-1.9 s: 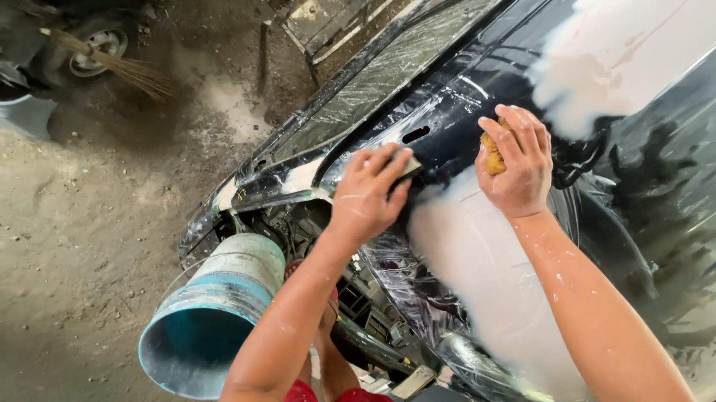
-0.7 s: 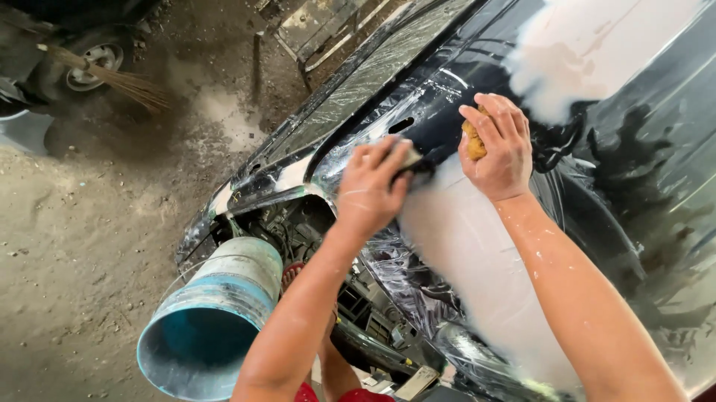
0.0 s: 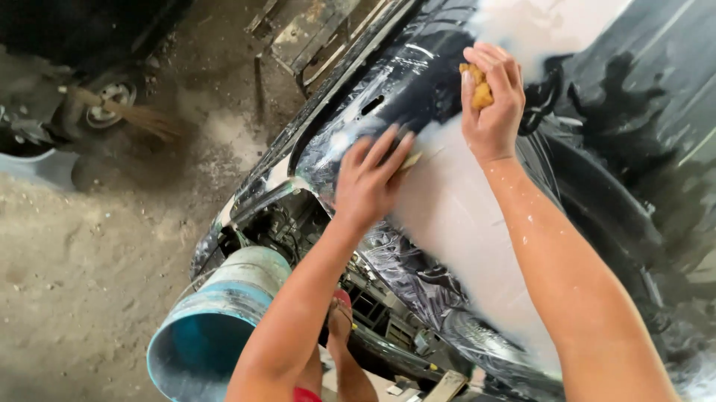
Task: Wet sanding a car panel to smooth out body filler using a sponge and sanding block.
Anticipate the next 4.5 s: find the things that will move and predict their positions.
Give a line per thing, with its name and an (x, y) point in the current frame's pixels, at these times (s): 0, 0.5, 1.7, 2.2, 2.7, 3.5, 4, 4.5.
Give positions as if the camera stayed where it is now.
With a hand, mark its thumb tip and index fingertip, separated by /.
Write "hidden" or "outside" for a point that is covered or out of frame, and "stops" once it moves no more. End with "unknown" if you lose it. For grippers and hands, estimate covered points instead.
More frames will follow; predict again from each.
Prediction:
yellow sponge: (479, 87) (464, 113) (563, 66) (561, 72) (565, 72) (571, 71) stops
sanding block with sandpaper wrap: (398, 160) (416, 123) (409, 163) (419, 129) (382, 170) (339, 181) (348, 123) (343, 137)
left hand: (406, 163)/(408, 141) (414, 145)/(423, 122) (415, 167)/(419, 142) (415, 147)/(425, 120) (388, 177)/(390, 153) (350, 174)/(340, 151) (347, 136)/(354, 112) (341, 129)/(349, 110)
right hand: (473, 69)/(468, 54) (454, 105)/(446, 97) (555, 52)/(565, 57) (551, 52)/(566, 68) unknown

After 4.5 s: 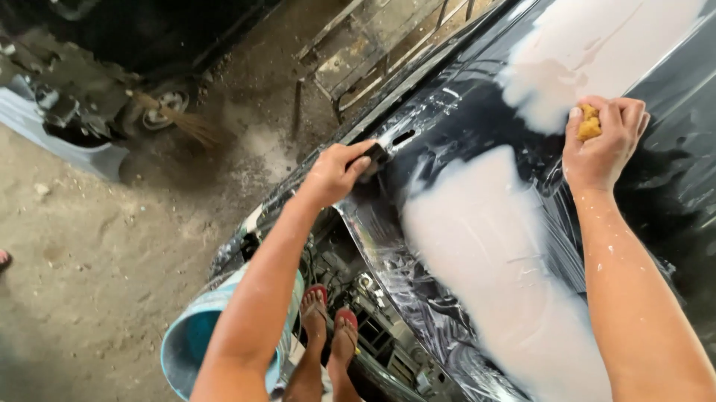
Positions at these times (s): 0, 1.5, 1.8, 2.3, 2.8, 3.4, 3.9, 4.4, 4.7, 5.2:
sanding block with sandpaper wrap: (369, 159) (371, 155) (360, 162) (365, 156) (359, 158) (375, 151) (366, 152) (371, 150) (371, 144) (367, 146)
left hand: (368, 151)/(378, 135) (368, 154)/(380, 141) (357, 162)/(366, 149) (363, 160)/(373, 144) (360, 159)/(368, 144) (375, 166)/(385, 142) (369, 163)/(373, 137) (379, 151)/(379, 136) (381, 152)/(384, 137) (374, 152)/(383, 136)

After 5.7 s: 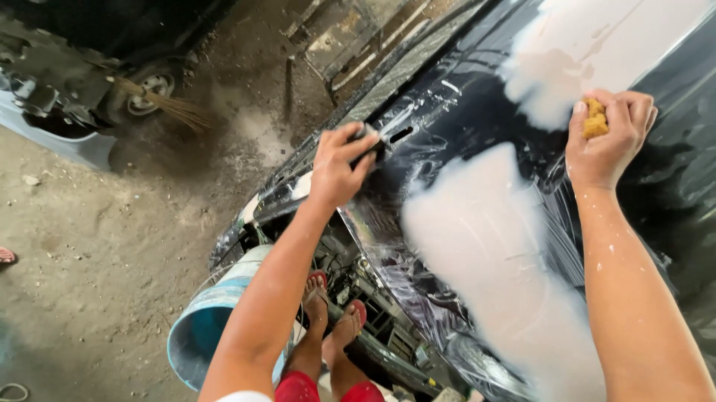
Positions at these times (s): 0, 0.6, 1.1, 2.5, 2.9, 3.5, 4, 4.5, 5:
yellow sponge: (594, 118) (596, 117) (592, 118) (604, 113) (606, 110) (381, 195) (506, 254) (506, 254) (506, 249)
sanding block with sandpaper wrap: (364, 143) (362, 149) (363, 151) (484, 207) stops
left hand: (372, 155)/(375, 138) (369, 161)/(375, 140) (376, 164)/(381, 146) (394, 162)/(390, 129) (409, 181)/(379, 146) (389, 165)/(363, 137) (383, 216)/(349, 192) (365, 209)/(336, 189) (362, 204)/(332, 188)
right hand: (585, 100)/(587, 95) (585, 101)/(587, 96) (584, 101)/(585, 96) (591, 99)/(593, 94) (591, 98)/(593, 92) (366, 195)/(367, 199) (497, 243)/(499, 232) (498, 241)/(501, 230) (500, 236)/(502, 226)

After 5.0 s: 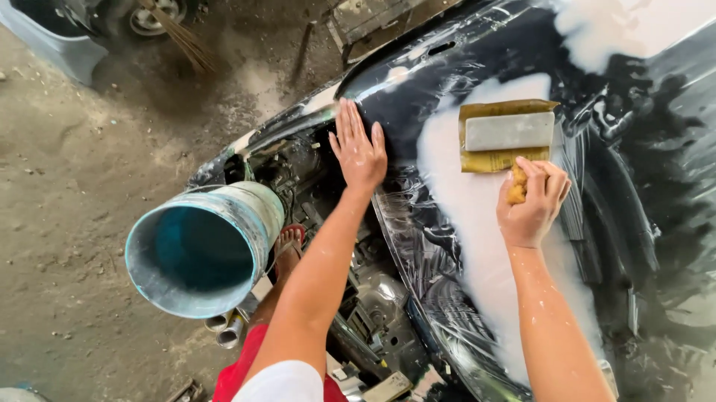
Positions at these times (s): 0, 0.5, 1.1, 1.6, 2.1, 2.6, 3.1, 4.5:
yellow sponge: (517, 185) (517, 184) (517, 184) (545, 184) (537, 182) stops
sanding block with sandpaper wrap: (508, 134) (508, 134) (508, 134) (512, 133) (345, 107) (343, 128) (345, 120) (340, 116)
left hand: (378, 127)/(352, 103) (389, 146)/(368, 118) (390, 139)/(368, 112) (495, 169)/(517, 128) (350, 129)/(345, 101) (344, 153)/(341, 129) (344, 142)/(343, 119) (340, 141)/(339, 117)
right hand: (513, 173)/(518, 160) (513, 173)/(519, 160) (514, 173)/(520, 160) (542, 175)/(552, 163) (534, 171)/(544, 163) stops

